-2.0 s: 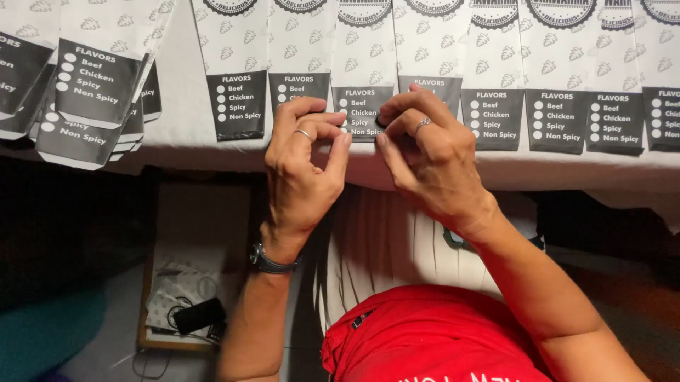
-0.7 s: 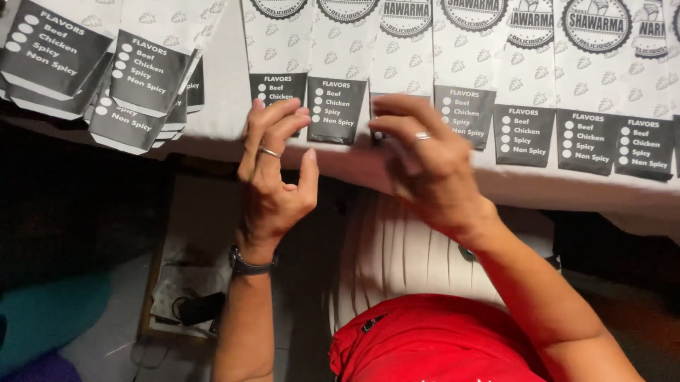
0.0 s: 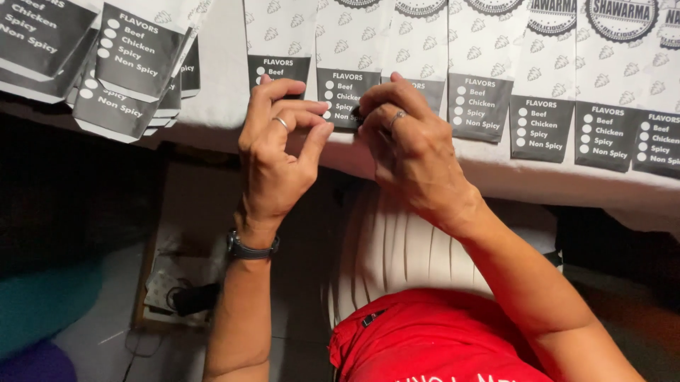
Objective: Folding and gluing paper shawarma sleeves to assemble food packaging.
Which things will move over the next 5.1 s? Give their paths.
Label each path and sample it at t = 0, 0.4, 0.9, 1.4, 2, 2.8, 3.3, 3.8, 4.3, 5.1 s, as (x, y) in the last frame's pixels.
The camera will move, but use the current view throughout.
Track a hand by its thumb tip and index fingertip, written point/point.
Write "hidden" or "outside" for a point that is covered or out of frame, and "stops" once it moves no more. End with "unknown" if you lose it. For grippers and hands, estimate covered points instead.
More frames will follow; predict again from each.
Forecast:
left hand: (326, 119)/(318, 134) (345, 117)/(315, 114) (314, 112)/(312, 111) (259, 129)/(253, 109) (251, 122)/(253, 120) (241, 117)/(227, 89) (244, 120)/(234, 95) (460, 236)/(454, 235) (507, 232)/(500, 225) (489, 231)/(485, 218)
right hand: (366, 122)/(367, 135) (363, 126)/(380, 129) (373, 120)/(368, 114) (324, 127)/(309, 111) (292, 114)/(299, 129) (302, 116)/(290, 105) (281, 123)/(285, 101) (511, 242)/(504, 227) (519, 236)/(529, 226) (523, 237)/(536, 232)

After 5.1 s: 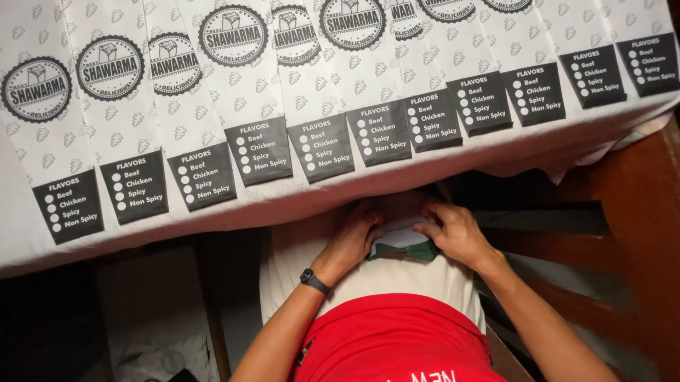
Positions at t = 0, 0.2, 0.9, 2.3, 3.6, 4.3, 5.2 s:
stack of folded shawarma sleeves: (335, 80) (335, 80) (335, 80) (335, 80) (335, 80) (349, 53) (337, 56)
left hand: (383, 231)/(379, 219) (366, 253)/(384, 235) (435, 135)/(428, 132) (462, 118)/(471, 125) (253, 84)/(195, 31) (200, 49)/(101, 22) (331, 58)/(225, 20)
right hand: (413, 226)/(425, 216) (437, 229)/(432, 217) (448, 124)/(458, 114) (543, 108)/(511, 89) (611, 40)/outside (503, 48)/outside (354, 76)/(392, 0)

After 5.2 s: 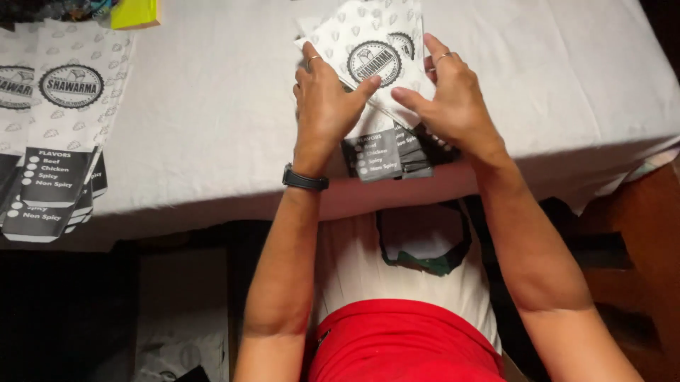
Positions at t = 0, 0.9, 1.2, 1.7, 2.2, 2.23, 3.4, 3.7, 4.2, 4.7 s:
stack of folded shawarma sleeves: (380, 85) (382, 92) (396, 68) (351, 48) (358, 42) (358, 43) (390, 95) (386, 64) (388, 69) (388, 74)
left hand: (378, 77)/(301, 46) (377, 82)/(295, 69) (397, 62)/(314, 56) (368, 77)/(367, 70) (378, 87)/(360, 75) (377, 88)/(359, 75) (299, 124)/(260, 73) (332, 100)/(294, 46) (344, 110)/(294, 46) (349, 104)/(296, 49)
right hand: (395, 92)/(430, 37) (393, 88)/(443, 43) (397, 70)/(386, 44) (453, 39)/(417, 31) (422, 74)/outside (437, 73)/outside (466, 93)/(487, 45) (515, 42)/(519, 49) (526, 61)/(527, 9) (502, 77)/(502, 73)

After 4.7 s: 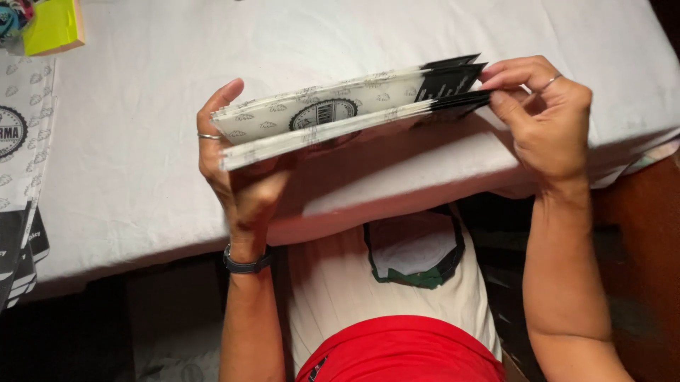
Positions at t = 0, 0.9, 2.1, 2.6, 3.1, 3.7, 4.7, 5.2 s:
stack of folded shawarma sleeves: (351, 115) (351, 114) (349, 126) stops
left hand: (311, 145)/(237, 88) (307, 149)/(239, 89) (306, 148)/(236, 95) (304, 141)/(236, 93) (304, 145)/(237, 92) (298, 145)/(234, 97) (304, 144)/(246, 100) (295, 140)/(259, 110)
right hand: (486, 88)/(486, 86) (485, 87)/(499, 68) (474, 82)/(481, 70) (490, 70)/(499, 61) (483, 52)/(490, 46) (458, 130)/(463, 61) (512, 88)/(494, 79) (458, 110)/(464, 82)

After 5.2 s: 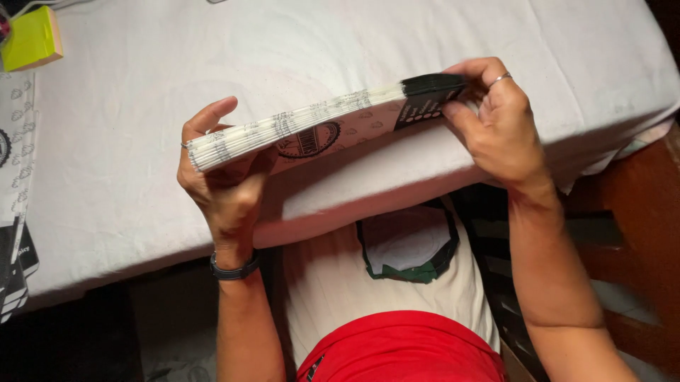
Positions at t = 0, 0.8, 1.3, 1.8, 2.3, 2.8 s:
stack of folded shawarma sleeves: (329, 124) (456, 318) (471, 329) (444, 262) (442, 252) (398, 206)
left hand: (278, 142)/(238, 114) (520, 311)/(479, 335) outside (458, 272)/(424, 283) (471, 272)/(438, 267) (253, 219)/(255, 191)
right hand: (444, 103)/(448, 73) (535, 338)/(570, 308) outside (540, 285)/(505, 220) (467, 270)/(461, 254) (487, 225)/(456, 174)

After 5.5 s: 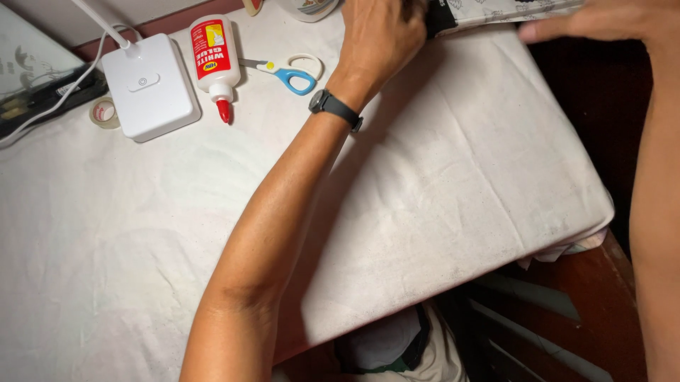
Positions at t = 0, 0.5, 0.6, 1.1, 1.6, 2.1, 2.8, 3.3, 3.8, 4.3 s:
printed paper shawarma sleeve: hidden hidden hidden hidden hidden (95, 313) (197, 278) (203, 277) (202, 271) (354, 200)
printed paper shawarma sleeve: hidden hidden hidden hidden hidden (40, 318) (70, 316) (70, 316) (70, 316) (99, 309)
left hand: (396, 4)/(394, 6) (419, 50)/(404, 11) (425, 52)/(411, 2) (269, 201)/(230, 148) outside (122, 310)/(72, 287) (268, 361)/(254, 348) (256, 362)/(253, 364) (252, 361)/(255, 354) (199, 347)/(169, 322)

